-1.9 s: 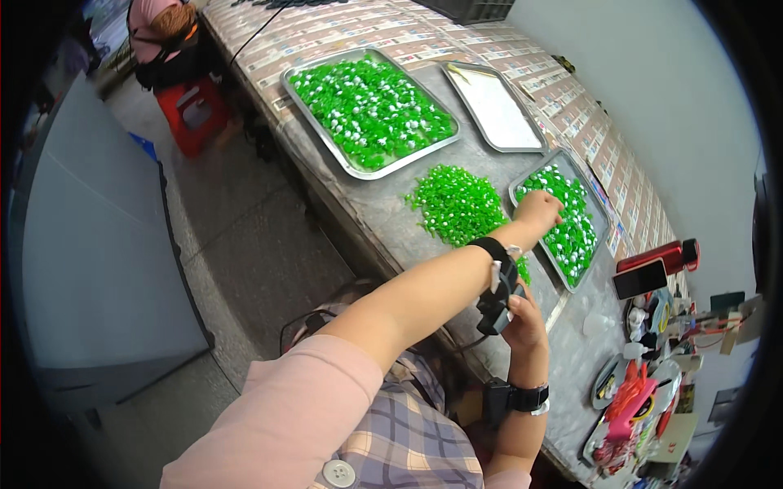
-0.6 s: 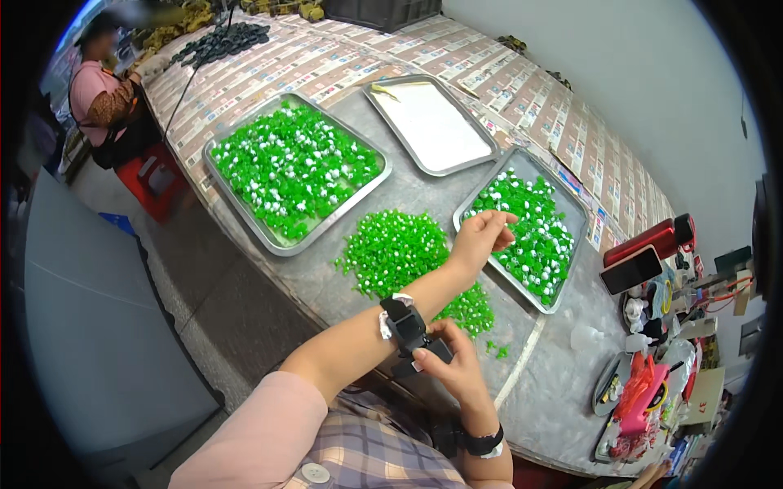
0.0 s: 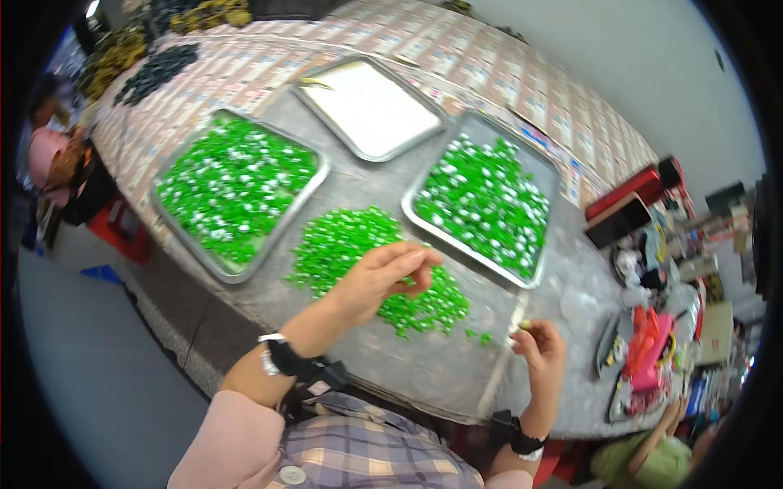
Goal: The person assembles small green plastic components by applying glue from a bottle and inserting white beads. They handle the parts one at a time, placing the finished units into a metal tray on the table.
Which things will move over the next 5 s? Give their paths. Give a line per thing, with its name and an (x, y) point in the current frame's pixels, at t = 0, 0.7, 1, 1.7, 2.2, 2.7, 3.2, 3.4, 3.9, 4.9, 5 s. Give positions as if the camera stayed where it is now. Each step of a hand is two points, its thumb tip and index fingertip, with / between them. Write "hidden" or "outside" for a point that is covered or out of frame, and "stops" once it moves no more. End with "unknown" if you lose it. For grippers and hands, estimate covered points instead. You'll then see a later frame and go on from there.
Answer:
translucent glue bottle: (576, 301) (576, 301) (576, 301) (576, 301) (576, 301) (576, 301) (580, 305) (599, 298) (562, 316) (550, 317) (558, 320)
small green plastic stem: hidden hidden (486, 324) (486, 319) (485, 325) (477, 309) (475, 314) (472, 308) stops
left hand: (420, 253)/(439, 263) (467, 332)/(469, 327) (476, 293)/(483, 300) (476, 315)/(484, 307) (477, 325)/(487, 319) (472, 311)/(480, 304) (467, 309)/(473, 307) (465, 304)/(469, 302) stops
right hand: (518, 335)/(521, 328) (491, 333)/(496, 323) (497, 328)/(501, 320) (491, 323)/(498, 318) (488, 326)/(484, 323) (520, 315)/(520, 307) (571, 309)/(583, 301) (588, 305)/(592, 290) (556, 341)/(575, 314) (547, 334)/(558, 321) (548, 339)/(565, 320)

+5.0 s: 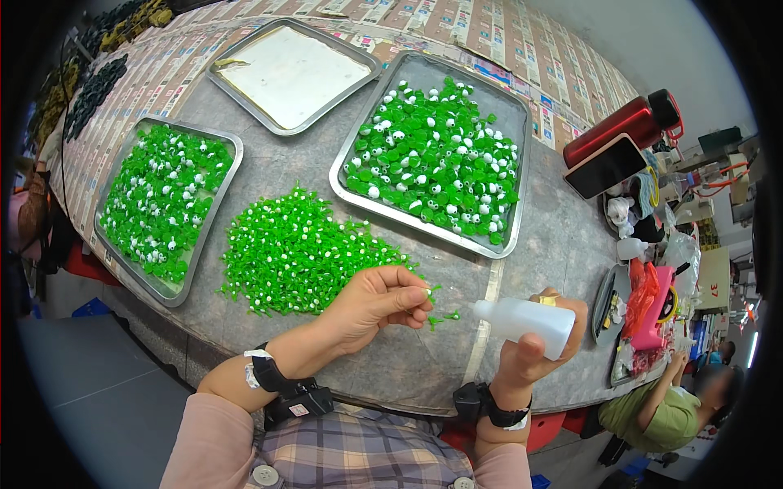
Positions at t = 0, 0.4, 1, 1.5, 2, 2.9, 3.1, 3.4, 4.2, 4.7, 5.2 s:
translucent glue bottle: (530, 325) (533, 325) (517, 324) (579, 266) stops
metal tray of assembled green and white parts: (166, 208) (166, 208) (166, 208) (166, 208) (166, 208) (166, 208) (166, 208) (166, 208) (166, 208) (166, 208) (151, 196)
small green plastic stem: (451, 317) (451, 317) (451, 317) (451, 317) (451, 317) (451, 317) (451, 317) (451, 317) (451, 317) (465, 299) (470, 287)
white bead with green base: hidden hidden hidden hidden (497, 236) (437, 297) (447, 290) (435, 289) hidden hidden hidden
left hand: (420, 290)/(421, 291) (419, 290)/(422, 291) (417, 296)/(424, 287) (415, 291)/(419, 283) (412, 288)/(414, 279) (419, 296)/(423, 289) (415, 289)/(419, 282) (415, 289)/(419, 282) (324, 229)/(329, 223) (226, 180)/(233, 169) (219, 225)/(211, 219)
right hand: (520, 345)/(545, 306) (536, 343)/(548, 306) (511, 342)/(536, 303) (575, 268)/(587, 255) (500, 245)/(506, 227) (441, 298)/(442, 281) (448, 296)/(455, 280) (440, 301)/(445, 281) (459, 296)/(462, 279) (473, 305)/(479, 296) (475, 293)/(479, 285)

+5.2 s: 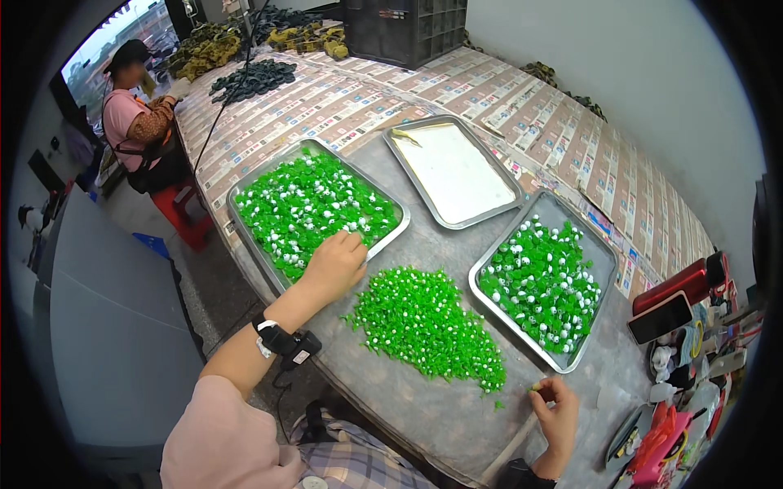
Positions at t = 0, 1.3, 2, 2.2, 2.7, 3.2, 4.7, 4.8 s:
translucent glue bottle: (615, 399) (615, 399) (615, 399) (615, 399) (588, 407) (568, 415) (598, 413) (621, 388)
metal tray of assembled green and white parts: (314, 211) (363, 201) (366, 215) stops
small green plastic stem: (533, 389) (540, 392) (506, 372) stops
left hand: (362, 266)/(359, 259) (407, 267)/(406, 250) (498, 368)/(507, 364) (499, 370)/(509, 366) (499, 369)/(504, 369) (502, 376)/(502, 375) (500, 376)/(505, 370) (497, 372)/(501, 367)
right hand: (534, 395)/(539, 390) (541, 396)/(545, 392) (619, 408)/(631, 407) (608, 400)/(627, 397) (581, 418)/(599, 401) (551, 426)/(580, 410) (598, 416)/(608, 407) (620, 394)/(628, 391)

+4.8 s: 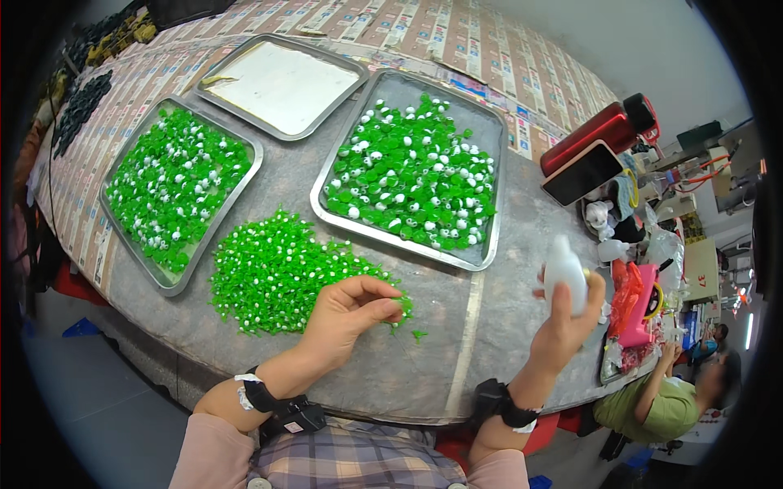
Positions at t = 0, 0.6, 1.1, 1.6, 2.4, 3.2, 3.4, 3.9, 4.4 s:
translucent glue bottle: (564, 275) (555, 277) (555, 277) (555, 277) (555, 277) (555, 277) (555, 277) (551, 278) (530, 313)
small green plastic stem: (418, 335) (418, 335) (418, 335) (418, 335) (418, 335) (408, 318) (405, 313) (402, 293) (407, 298)
white bead with green base: hidden (477, 249) (420, 303) (420, 304) (416, 307) hidden hidden hidden hidden
left hand: (392, 304)/(395, 296) (390, 298)/(394, 291) (396, 306)/(402, 298) (394, 299)/(398, 292) (394, 306)/(392, 300) (414, 343)/(428, 328) (400, 307)/(403, 307) (388, 291)/(399, 285) (391, 297)/(403, 290)
right hand: (565, 282)/(575, 272) (480, 257)/(488, 242) (426, 310)/(431, 289) (425, 312)/(429, 295) (428, 314)/(421, 297) (425, 341)/(427, 325) (558, 281)/(572, 279) (542, 276)/(550, 261) (533, 336)/(549, 289)

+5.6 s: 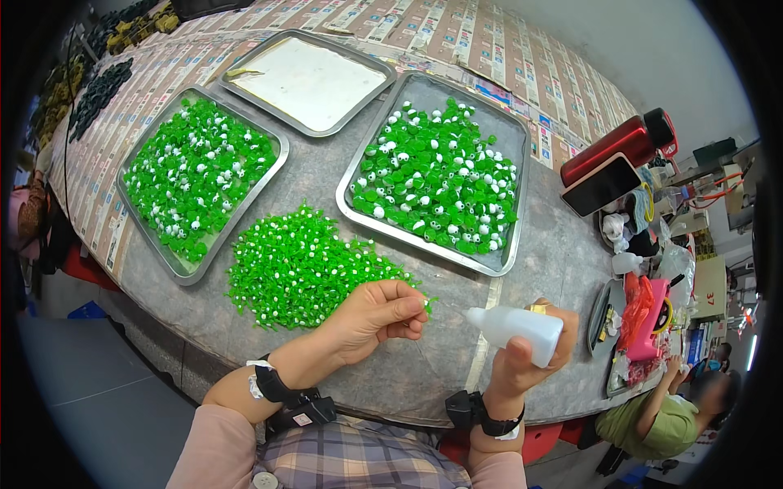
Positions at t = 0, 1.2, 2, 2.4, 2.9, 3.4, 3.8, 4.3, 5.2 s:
translucent glue bottle: (519, 331) (576, 279) (569, 284) stops
white bead with green base: hidden hidden (487, 255) (437, 304) (440, 306) (437, 314) hidden hidden hidden
left hand: (415, 299)/(419, 304) (412, 295)/(414, 287) (416, 308)/(422, 302) (412, 302)/(421, 296) (413, 299)/(419, 294) (421, 320)/(421, 308) (347, 256)/(350, 247) (384, 265)/(394, 260) (422, 307)/(427, 304)
right hand: (512, 348)/(538, 318) (570, 280)/(581, 268) (481, 266)/(489, 252) (442, 312)/(441, 289) (443, 316)/(451, 294) (442, 318)/(438, 298) (452, 299)/(452, 285) (439, 319)/(446, 313) (444, 318)/(451, 309)

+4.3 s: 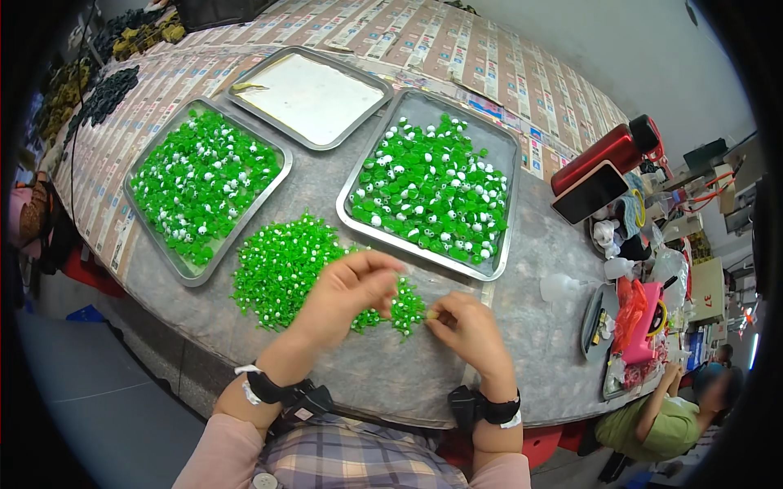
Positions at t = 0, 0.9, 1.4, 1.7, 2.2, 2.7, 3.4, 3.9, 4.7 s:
translucent glue bottle: (559, 287) (559, 287) (559, 287) (559, 287) (559, 287) (559, 287) (559, 287) (574, 281) (508, 335)
left hand: (381, 266)/(390, 263) (417, 308)/(421, 305) (419, 313)/(422, 308) (421, 336)/(421, 328) (418, 336)/(419, 328) (426, 319)/(437, 315) (409, 304)/(418, 305) stops
right hand: (433, 322)/(440, 316) (438, 321)/(445, 312) (437, 324)/(444, 314) (437, 323)/(443, 314) (438, 325)/(444, 316) (443, 322)/(448, 311) (569, 304)/(572, 295) (559, 282)/(570, 273) (488, 355)/(525, 316)

